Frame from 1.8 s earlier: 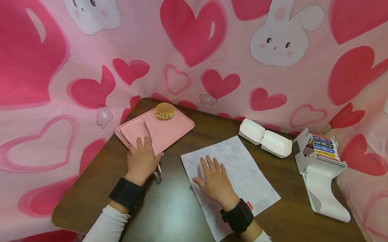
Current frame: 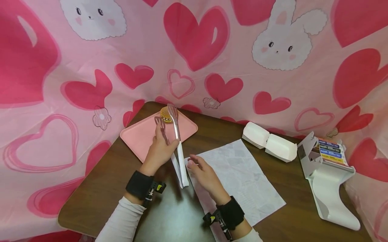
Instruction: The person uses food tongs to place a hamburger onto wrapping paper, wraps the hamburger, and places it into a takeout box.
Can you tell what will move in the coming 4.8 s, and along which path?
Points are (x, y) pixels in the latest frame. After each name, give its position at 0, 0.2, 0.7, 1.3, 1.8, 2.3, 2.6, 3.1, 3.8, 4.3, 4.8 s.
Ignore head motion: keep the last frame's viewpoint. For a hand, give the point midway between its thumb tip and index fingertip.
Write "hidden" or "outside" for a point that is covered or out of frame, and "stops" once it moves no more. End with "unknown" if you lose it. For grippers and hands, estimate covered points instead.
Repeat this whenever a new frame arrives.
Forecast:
metal food tongs with white handles: (176, 147) (183, 147) (189, 147) (206, 148) (218, 148) (218, 140) (201, 130) (184, 126) (178, 126) (179, 126) (187, 125)
left hand: (165, 131) (173, 132) (181, 135) (169, 149) (156, 160) stops
right hand: (186, 159) (186, 158) (189, 159) (206, 165) (217, 165) (218, 149) (208, 141) (191, 138) (182, 136) (184, 136) (193, 135)

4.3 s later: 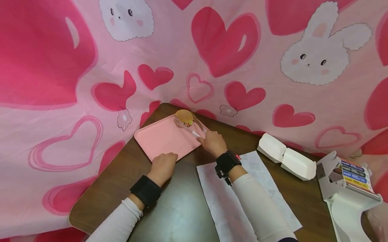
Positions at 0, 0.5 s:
metal food tongs with white handles: (198, 133) (206, 133)
right hand: (199, 142) (209, 142)

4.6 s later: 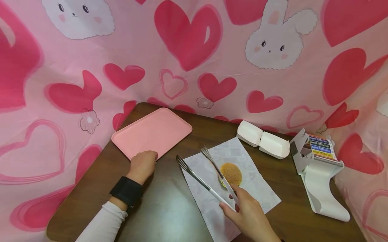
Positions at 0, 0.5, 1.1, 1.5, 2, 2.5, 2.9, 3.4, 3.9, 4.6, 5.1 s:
metal food tongs with white handles: (215, 184) (175, 145) (169, 134) (164, 136) (163, 137) (163, 136) (166, 140) stops
left hand: (149, 163) (149, 163) (149, 163) (150, 163) (151, 163) (150, 162) (153, 163) (177, 168) (197, 176) (200, 175) (202, 174)
right hand: (222, 197) (181, 162) (170, 145) (164, 143) (163, 142) (164, 143) (172, 155) (202, 178) (241, 183) (253, 192) (252, 193)

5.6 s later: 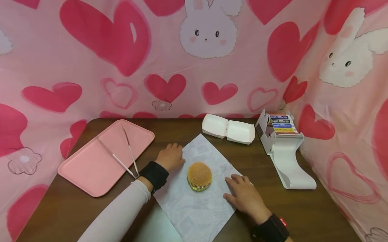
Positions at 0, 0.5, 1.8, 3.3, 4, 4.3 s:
left hand: (180, 157) (194, 140) (196, 181) (201, 183) stops
right hand: (223, 190) (223, 189) (223, 189) (222, 191) outside (200, 214)

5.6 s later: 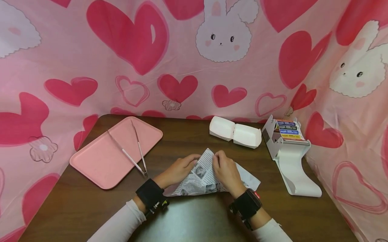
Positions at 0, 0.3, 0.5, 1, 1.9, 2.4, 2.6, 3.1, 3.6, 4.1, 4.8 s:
left hand: (197, 160) (196, 159) (195, 158) (202, 174) (200, 181) (198, 183) (197, 182) (198, 182) (198, 184) (199, 183) (205, 181)
right hand: (212, 158) (211, 158) (209, 159) (208, 160) (207, 166) (204, 170) (207, 178) (212, 184) stops

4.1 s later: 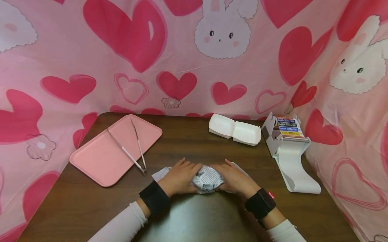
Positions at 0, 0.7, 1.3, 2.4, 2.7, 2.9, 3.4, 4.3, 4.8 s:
right hand: (210, 180) (212, 180) (250, 174) (251, 184) (251, 181) (250, 179) (245, 175) (227, 170) (209, 169)

